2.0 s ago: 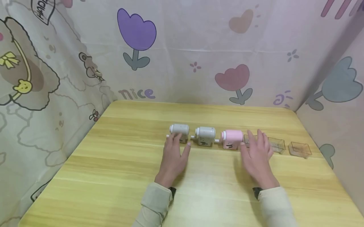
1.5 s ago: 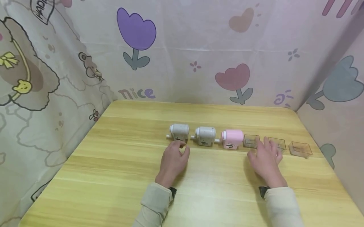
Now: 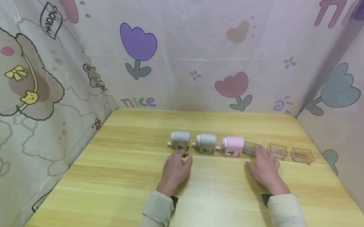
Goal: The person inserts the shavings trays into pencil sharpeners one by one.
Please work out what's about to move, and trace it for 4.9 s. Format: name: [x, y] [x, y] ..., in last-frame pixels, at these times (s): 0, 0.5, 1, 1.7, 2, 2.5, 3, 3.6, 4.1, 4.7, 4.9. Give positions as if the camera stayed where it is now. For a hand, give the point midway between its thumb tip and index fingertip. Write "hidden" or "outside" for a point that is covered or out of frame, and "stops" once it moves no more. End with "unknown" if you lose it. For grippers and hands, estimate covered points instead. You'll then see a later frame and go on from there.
grey pencil sharpener: [181, 140] [181, 140] [181, 140] [181, 140] [183, 139] [183, 140] [182, 140] [182, 141] [185, 148] [189, 156] [190, 156]
clear grey shavings tray: [251, 149] [251, 151] [250, 151] [250, 151] [250, 151] [250, 152] [249, 156] [246, 160] [245, 162] [244, 164] [243, 166]
left hand: [186, 157] [187, 158] [189, 160] [184, 141] [183, 138] [182, 138] [180, 138] [180, 139] [183, 146] [187, 154] [187, 154]
right hand: [249, 154] [249, 155] [250, 153] [252, 152] [252, 153] [252, 154] [249, 157] [246, 161] [245, 163] [244, 166] [243, 167]

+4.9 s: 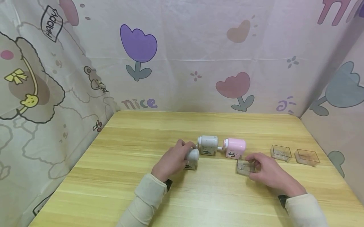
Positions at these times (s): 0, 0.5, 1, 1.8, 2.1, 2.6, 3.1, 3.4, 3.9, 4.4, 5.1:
clear grey shavings tray: [246, 168] [240, 169] [235, 170] [224, 170] [220, 168] [214, 165] [211, 165] [210, 166] [208, 165] stops
right hand: [246, 169] [241, 172] [235, 172] [223, 171] [220, 168] [213, 165] [211, 166] [209, 166] [207, 165] stops

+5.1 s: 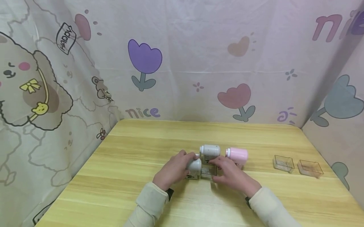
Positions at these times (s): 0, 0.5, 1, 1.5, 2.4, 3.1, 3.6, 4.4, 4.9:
clear grey shavings tray: [209, 172] [207, 173] [205, 173] [203, 173] [202, 173] [201, 174] hidden hidden hidden
right hand: [208, 172] [207, 174] [205, 174] [202, 173] [198, 171] [195, 169] stops

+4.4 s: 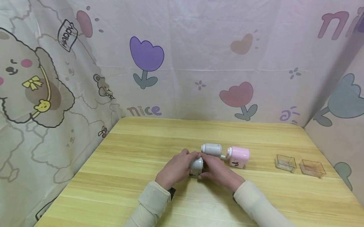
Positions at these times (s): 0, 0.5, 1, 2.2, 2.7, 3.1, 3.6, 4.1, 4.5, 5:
grey pencil sharpener: [195, 168] [196, 168] [195, 167] [189, 154] [186, 152] stops
clear grey shavings tray: [286, 163] [286, 163] [286, 163] [286, 163] [286, 163] [286, 163] [286, 163] [283, 161] [282, 161] [278, 163]
left hand: [192, 165] [192, 165] [191, 166] [186, 152] [194, 161] [197, 178] [197, 182] [196, 181] stops
right hand: [193, 168] [194, 168] [194, 170] [231, 172] [252, 157] [268, 153] [280, 158] [285, 160] [287, 161] [282, 163]

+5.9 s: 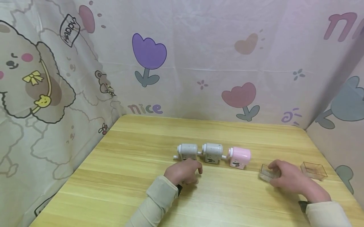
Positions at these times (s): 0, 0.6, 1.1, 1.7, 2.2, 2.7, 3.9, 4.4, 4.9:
grey pencil sharpener: [213, 153] [213, 153] [213, 153] [213, 153] [215, 154] [215, 154] [211, 175] stops
clear grey shavings tray: [269, 174] [251, 182] [239, 180] [233, 182] stops
left hand: [195, 181] [198, 179] [209, 164] [210, 149] [209, 151] [208, 153] [203, 174] [202, 175] [201, 176]
right hand: [268, 177] [249, 185] [239, 183] [234, 184] stops

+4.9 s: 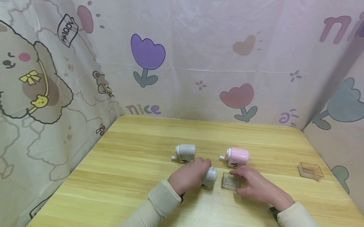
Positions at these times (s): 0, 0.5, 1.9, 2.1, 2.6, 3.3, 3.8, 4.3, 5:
clear grey shavings tray: [231, 182] [227, 180] [220, 181] [220, 181] [218, 181] [217, 183] hidden hidden hidden
right hand: [231, 183] [226, 183] [215, 184] [215, 184] [212, 183] [211, 178] [209, 178] stops

